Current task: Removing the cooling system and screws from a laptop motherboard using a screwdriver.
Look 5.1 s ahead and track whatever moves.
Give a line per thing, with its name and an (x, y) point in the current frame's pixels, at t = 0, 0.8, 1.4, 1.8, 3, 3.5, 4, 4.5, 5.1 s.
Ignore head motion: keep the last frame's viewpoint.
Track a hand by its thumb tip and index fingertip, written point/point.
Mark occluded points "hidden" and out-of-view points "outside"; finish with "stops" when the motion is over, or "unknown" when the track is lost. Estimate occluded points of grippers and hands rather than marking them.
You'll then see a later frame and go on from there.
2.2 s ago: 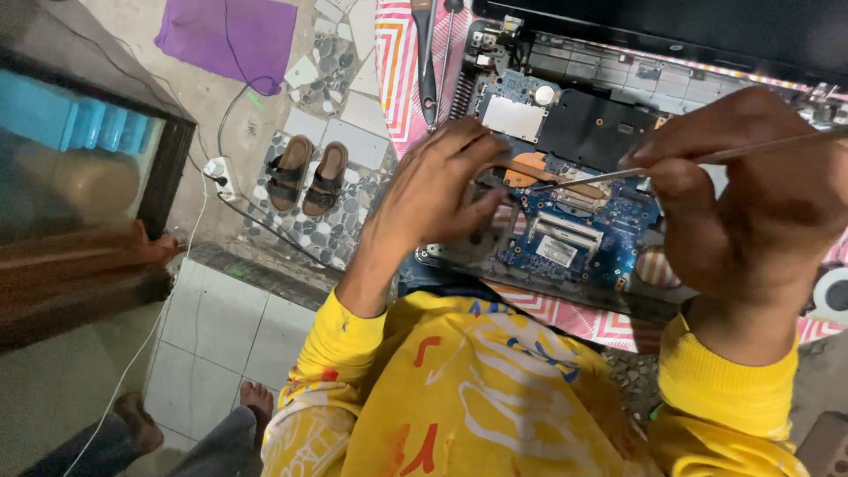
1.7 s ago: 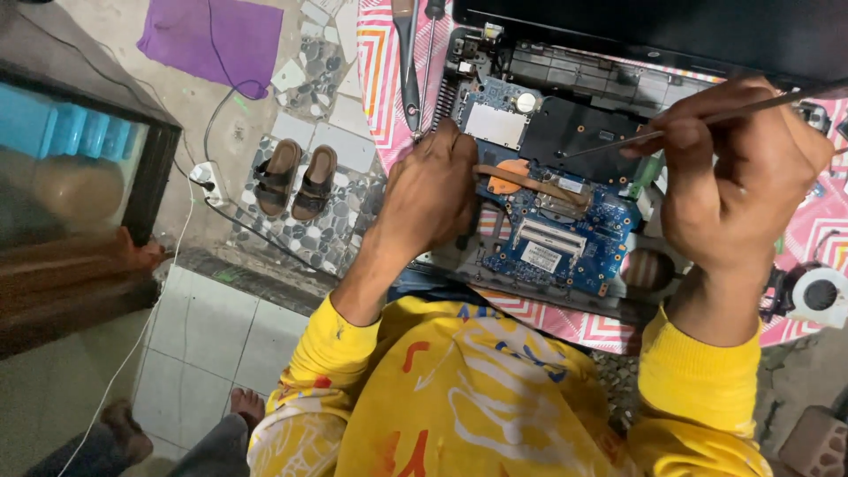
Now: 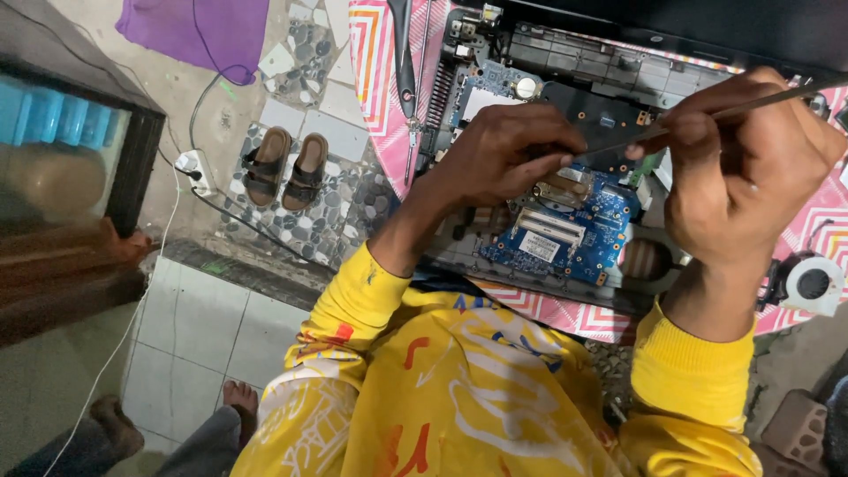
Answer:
long screwdriver with blue handle: (735, 110) (758, 120) (736, 137) (756, 125) (765, 88) (772, 101) (821, 108) (834, 125) (826, 141)
left hand: (565, 163)/(580, 149) (559, 159)/(575, 154) (587, 167)/(604, 149) (596, 157)/(579, 157) (593, 149)/(589, 144) (603, 156)/(590, 150) (628, 179)/(635, 171) (637, 177)/(650, 164) (633, 177)/(650, 162)

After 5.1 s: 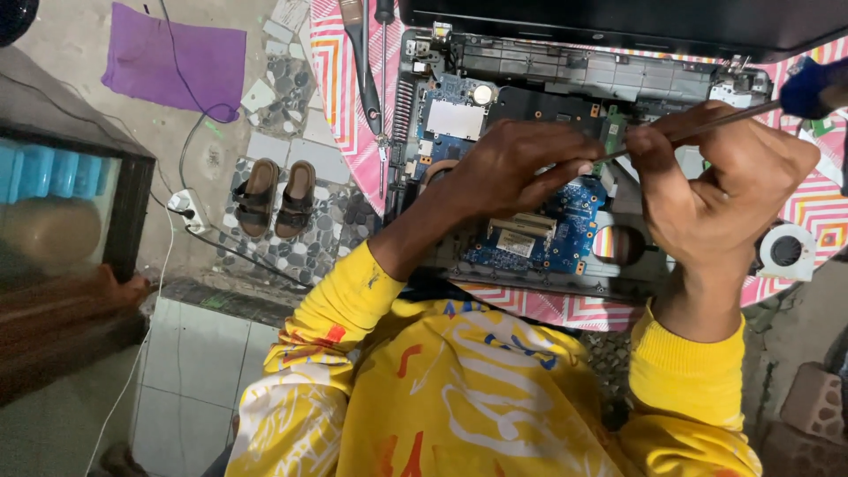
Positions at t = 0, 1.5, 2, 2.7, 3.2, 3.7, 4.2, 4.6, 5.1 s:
long screwdriver with blue handle: (742, 114) (747, 115) (738, 171) (760, 127) (767, 99) (791, 95) (795, 97) (798, 130) (784, 148)
left hand: (584, 168)/(597, 152) (580, 168)/(599, 154) (583, 176)/(600, 170) (592, 174)/(603, 161) (606, 165)/(591, 162) (616, 170)/(615, 161) (616, 167)/(620, 155) (621, 178)/(620, 159) (610, 198)/(610, 188)
right hand: (636, 128)/(669, 161) (828, 138)/(824, 173) unknown

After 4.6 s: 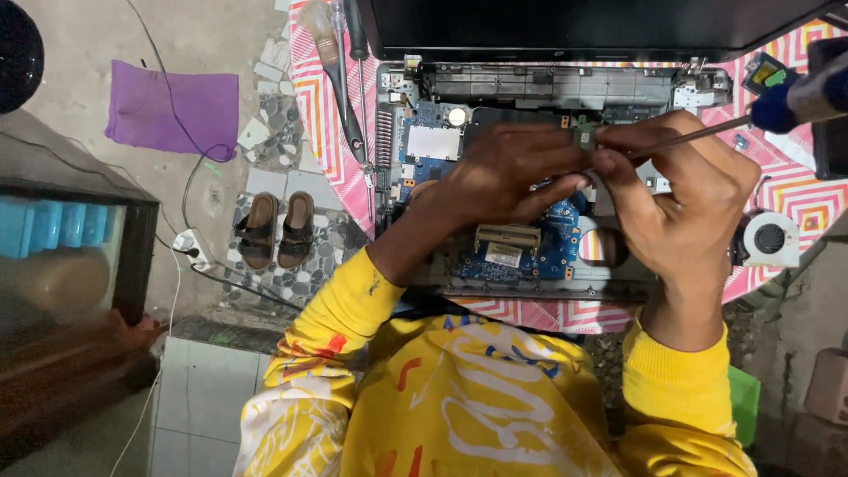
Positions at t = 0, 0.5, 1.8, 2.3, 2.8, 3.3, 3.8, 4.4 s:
long screwdriver with blue handle: (735, 123) (729, 140) (735, 163) (725, 187) (729, 146) (716, 159) (720, 109) (722, 159)
left hand: (585, 180)/(582, 163) (578, 200)/(578, 190) (561, 195)/(585, 191) (565, 208)/(582, 186) (573, 195)/(564, 189) (565, 197)/(560, 184) (577, 190)/(563, 183) (574, 195)/(564, 186)
right hand: (601, 153)/(607, 141) (628, 161)/(631, 167) unknown

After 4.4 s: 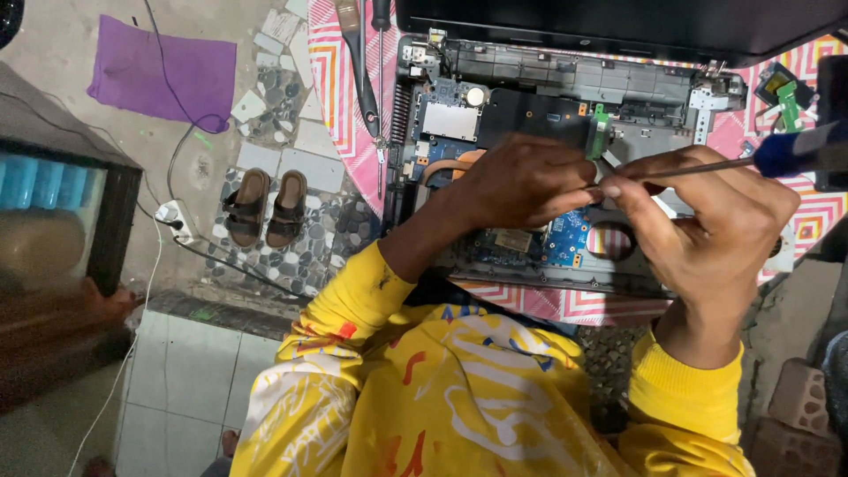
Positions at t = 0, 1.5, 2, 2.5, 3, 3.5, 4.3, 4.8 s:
long screwdriver with blue handle: (742, 163) (748, 117) (749, 175) (726, 127) (701, 108) (695, 117) (687, 136) (687, 162)
left hand: (587, 192)/(578, 182) (582, 190)/(569, 184) (579, 199)/(561, 188) (551, 184)/(552, 171) (534, 184)/(538, 171) (528, 186)/(530, 177) (522, 186)/(526, 181) (523, 191)/(524, 200)
right hand: (609, 175)/(623, 172) (609, 179)/(633, 178) (617, 185)/(639, 202) (603, 161)/(602, 157) (573, 157)/(587, 148) (570, 162)/(591, 156) unknown

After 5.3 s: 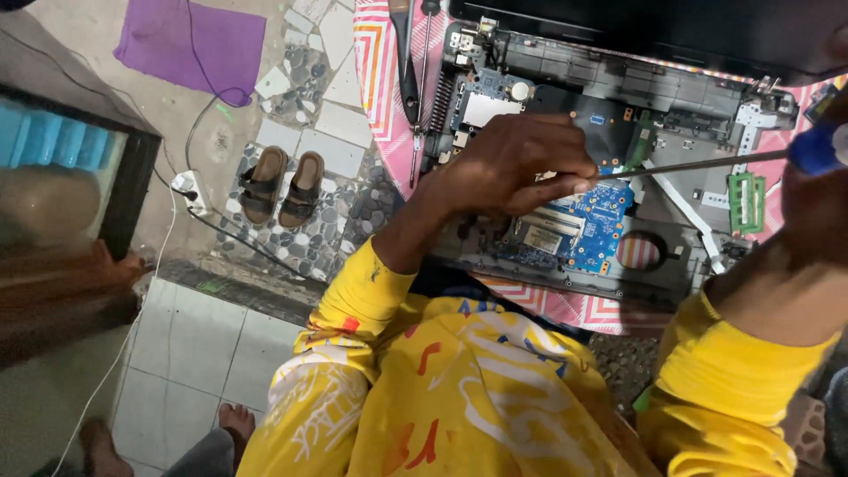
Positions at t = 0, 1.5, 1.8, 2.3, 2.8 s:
long screwdriver with blue handle: (742, 159) (731, 129) (719, 159) (729, 159) (724, 231)
left hand: (585, 184)/(582, 177) (564, 179)/(573, 166) (572, 177)/(552, 174) (504, 177)/(514, 158) (476, 171)/(489, 149)
right hand: (787, 85)/(806, 80) (603, 171)/(615, 163) (603, 172)/(624, 166) (671, 152)/(672, 164) (695, 221)/(677, 244)

